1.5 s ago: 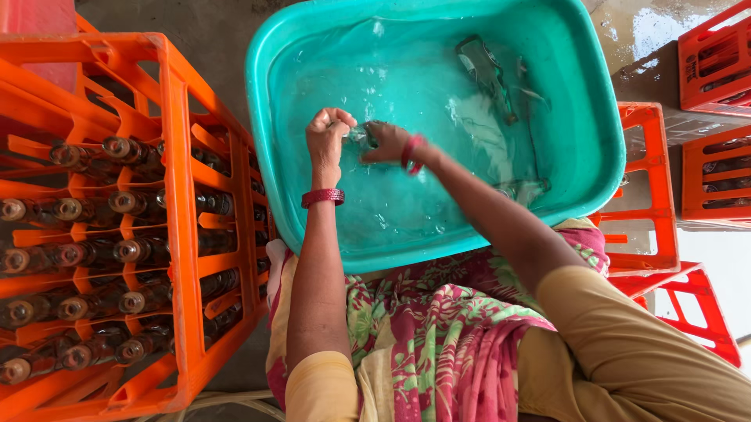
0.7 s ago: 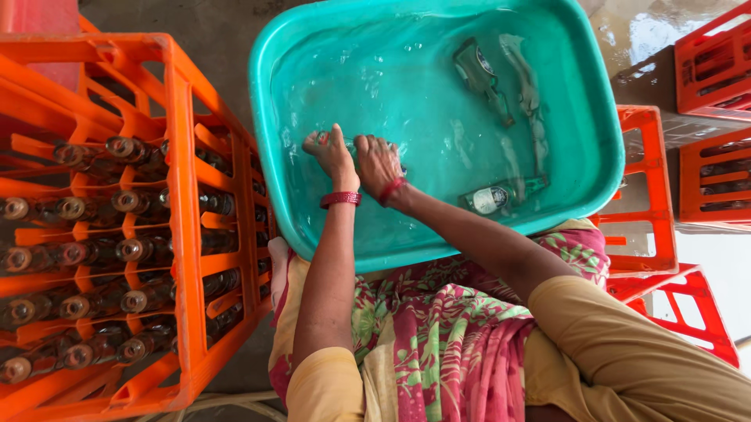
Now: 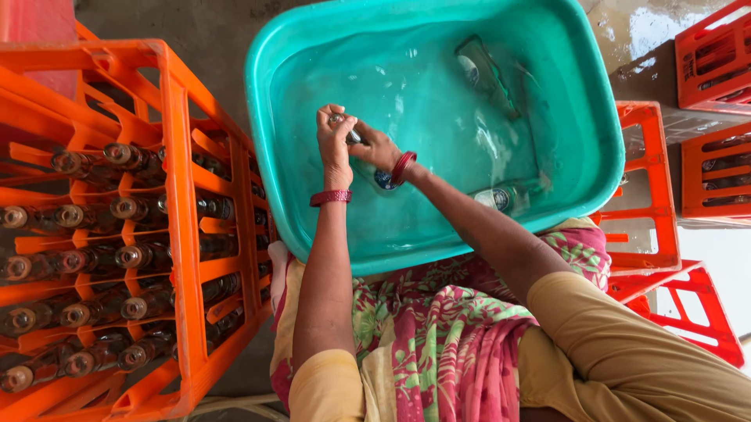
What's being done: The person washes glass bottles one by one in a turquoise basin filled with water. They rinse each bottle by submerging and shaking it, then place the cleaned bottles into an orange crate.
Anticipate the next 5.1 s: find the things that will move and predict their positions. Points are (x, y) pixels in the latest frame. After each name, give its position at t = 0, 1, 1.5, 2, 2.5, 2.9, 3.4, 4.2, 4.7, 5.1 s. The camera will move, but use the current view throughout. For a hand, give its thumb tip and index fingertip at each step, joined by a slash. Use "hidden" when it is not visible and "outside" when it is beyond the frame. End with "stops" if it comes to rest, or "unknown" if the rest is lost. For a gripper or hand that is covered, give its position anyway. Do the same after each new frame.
clear glass bottle with dark blue label: (368, 155) (371, 155) (363, 137) (371, 143) (379, 154) (376, 146) (378, 142) (417, 120) (456, 126) (478, 131)
left hand: (351, 117)/(341, 108) (342, 113)/(338, 104) (344, 111)/(341, 111) (349, 128)/(343, 127) (366, 121)/(364, 110) (361, 122)/(348, 118) (367, 119)/(355, 111) (327, 75)/(326, 67) (344, 87)/(339, 76) (351, 94)/(350, 83)
right hand: (348, 147)/(347, 116) (367, 129)/(363, 123) (356, 145)/(362, 120) (362, 124)/(363, 118) (381, 184)/(379, 136) (372, 168)/(389, 150) (374, 164)/(380, 132) (417, 117)/(399, 101) (435, 129)/(430, 94) (455, 139)/(449, 107)

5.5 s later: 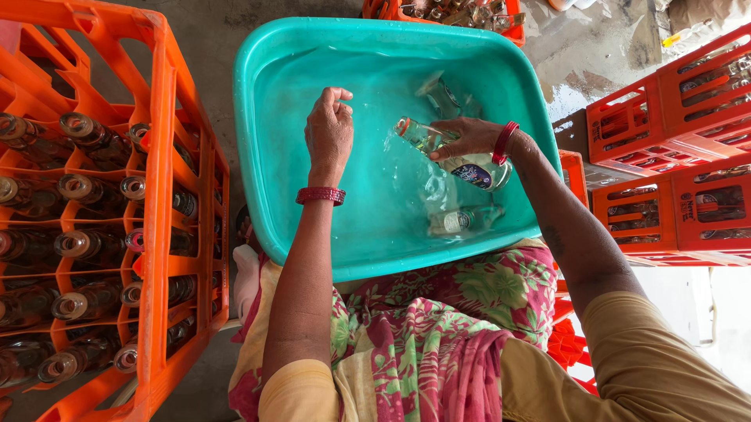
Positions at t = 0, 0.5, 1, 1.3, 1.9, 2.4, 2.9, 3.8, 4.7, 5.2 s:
clear glass bottle with dark blue label: (455, 154) (459, 152) (462, 148) (467, 145) (475, 138) (475, 133) (477, 129) (476, 125) (476, 121) (472, 119)
right hand: (434, 160)/(428, 133) (437, 157)/(431, 133) (440, 153)/(439, 121) (444, 151)/(442, 118) (449, 145)/(445, 113) (448, 142)/(449, 108) (446, 140)/(444, 103) (445, 136)/(443, 103) (445, 133)/(443, 100) (440, 130)/(443, 94)

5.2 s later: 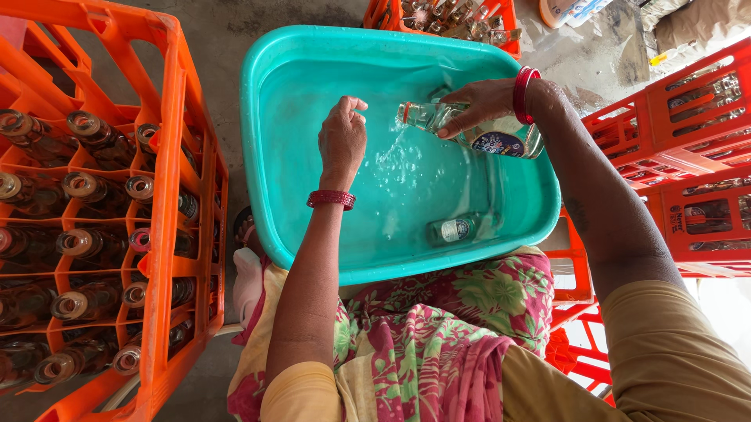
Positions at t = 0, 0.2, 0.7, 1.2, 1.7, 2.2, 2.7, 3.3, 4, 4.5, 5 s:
clear glass bottle with dark blue label: (473, 128) (471, 127) (446, 123) (347, 139) (347, 145) (398, 113) (418, 86) (415, 83) (381, 106) (387, 109) (386, 112)
left hand: (356, 114)/(362, 107) (357, 121)/(365, 114) (403, 121)/(421, 124) (311, 109)/(335, 112) (317, 123)/(318, 125) (357, 96)/(369, 86) (363, 93)/(381, 84) (361, 91)/(375, 79) (351, 94)/(333, 81) (363, 96)/(339, 78) (367, 99)/(342, 80)
right hand: (443, 138)/(445, 103) (439, 138)/(441, 101) (412, 115)/(415, 96) (407, 123)/(394, 131) (388, 113)/(377, 105) (443, 120)/(438, 95) (465, 59)/(465, 36) (465, 53)/(463, 31) (433, 105)/(422, 95) (436, 117)/(423, 100) (435, 132)/(422, 105)

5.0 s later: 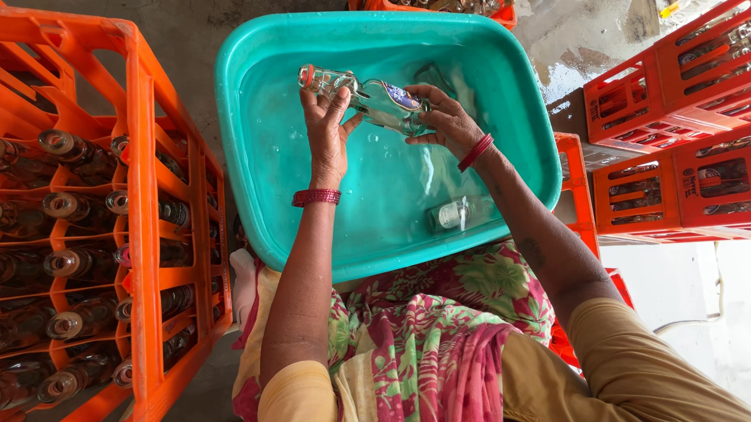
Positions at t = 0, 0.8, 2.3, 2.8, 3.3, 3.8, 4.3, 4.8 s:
clear glass bottle with dark blue label: (368, 100) (372, 114) (378, 120) (377, 121) (355, 151) (346, 153) (354, 149) (342, 145)
left hand: (345, 88)/(319, 70) (354, 93)/(334, 83) (362, 98)/(342, 85) (363, 99)/(345, 89) (340, 138)/(326, 131) (317, 141)/(305, 116) (323, 138)/(312, 111) (319, 141)/(298, 116)
right hand: (422, 117)/(406, 89) (422, 127)/(405, 109) (422, 136)/(408, 118) (421, 145)/(410, 122) (360, 182)/(367, 138) (352, 187)/(359, 145) (352, 177)/(362, 139) (338, 162)/(346, 134)

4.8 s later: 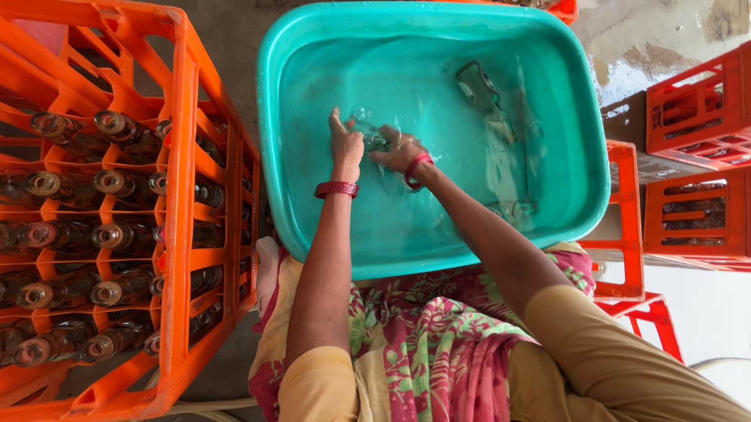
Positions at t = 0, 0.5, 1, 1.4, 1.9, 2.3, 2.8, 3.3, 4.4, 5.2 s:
clear glass bottle with dark blue label: (378, 140) (442, 45) (487, 123) (515, 147) (524, 136) (530, 128) (536, 130) (435, 153) (510, 174) (521, 169)
left hand: (354, 134)/(336, 107) (309, 112)/(281, 85) (349, 174)/(344, 148) (338, 187)/(337, 170) (345, 182)/(346, 167) (344, 184)/(346, 169) (353, 183)/(354, 166) (442, 218)/(420, 162) (362, 173)/(358, 152) (363, 173)/(358, 152)
right hand: (372, 157)/(383, 128) (437, 45)/(448, 20) (469, 130)/(471, 82) (499, 166)/(475, 117) (517, 159)/(492, 113) (528, 153)/(499, 107) (520, 150)/(500, 93) (434, 163)/(449, 95) (477, 186)/(462, 137) (491, 188)/(473, 133)

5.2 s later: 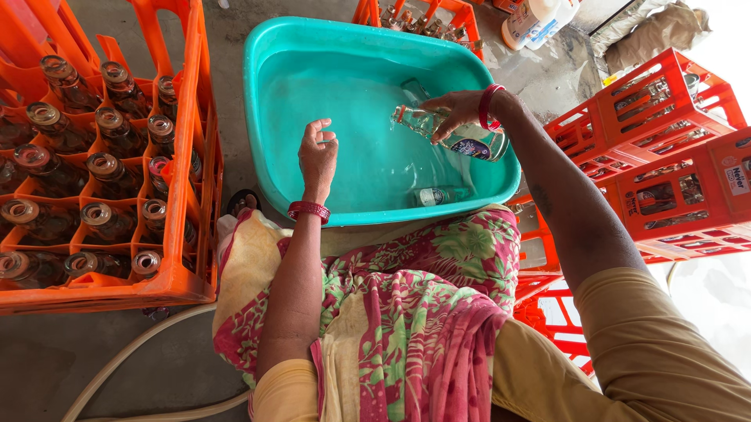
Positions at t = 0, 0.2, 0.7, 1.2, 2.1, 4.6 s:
clear glass bottle with dark blue label: (454, 132) (454, 132) (454, 132) (453, 133) (428, 123) hidden
left hand: (332, 140)/(328, 122) (333, 139)/(329, 122) (334, 140)/(329, 122) (334, 139)/(329, 121) (358, 141)/(369, 150) unknown
right hand: (434, 144)/(417, 110) (434, 144)/(416, 114) (437, 144)/(419, 110) (437, 147)/(417, 115) (416, 149)/(382, 131) (441, 187)/(436, 167)

